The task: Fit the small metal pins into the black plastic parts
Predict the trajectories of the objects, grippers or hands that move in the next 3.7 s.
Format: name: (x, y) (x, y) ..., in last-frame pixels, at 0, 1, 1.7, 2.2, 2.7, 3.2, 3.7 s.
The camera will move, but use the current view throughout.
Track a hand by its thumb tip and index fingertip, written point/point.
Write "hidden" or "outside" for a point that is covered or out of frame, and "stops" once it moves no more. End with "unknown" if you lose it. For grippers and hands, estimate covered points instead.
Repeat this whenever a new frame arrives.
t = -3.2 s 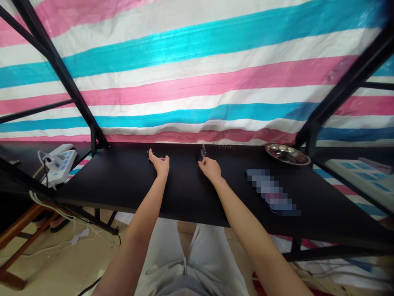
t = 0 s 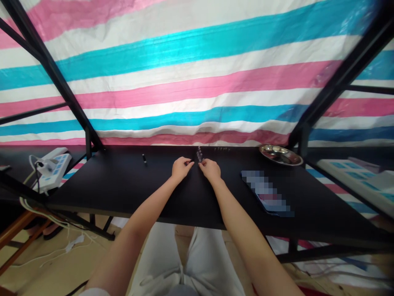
small black plastic part with metal tip: (144, 159) (144, 159) (144, 159) (144, 159) (145, 158) (166, 159) (181, 163)
left hand: (193, 163)/(193, 161) (196, 164)/(192, 163) (196, 164)/(191, 162) (171, 161)/(168, 155) (153, 159)/(140, 155) (165, 155)/(163, 155) (179, 163)/(179, 160)
right hand: (200, 164)/(201, 166) (200, 165)/(201, 165) (200, 165)/(201, 165) (204, 158)/(205, 161) (205, 157)/(205, 160) (191, 162)/(191, 165) (185, 166)/(182, 165)

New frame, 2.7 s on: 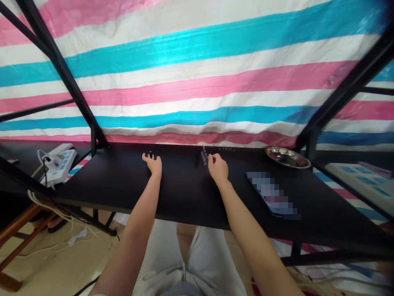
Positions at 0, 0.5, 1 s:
small black plastic part with metal tip: (150, 155) (171, 157) (187, 162)
left hand: (158, 157)/(145, 152) (170, 153)/(168, 153) (185, 162)/(184, 159)
right hand: (210, 156)/(210, 159) (197, 161)/(196, 164) (190, 165)/(187, 163)

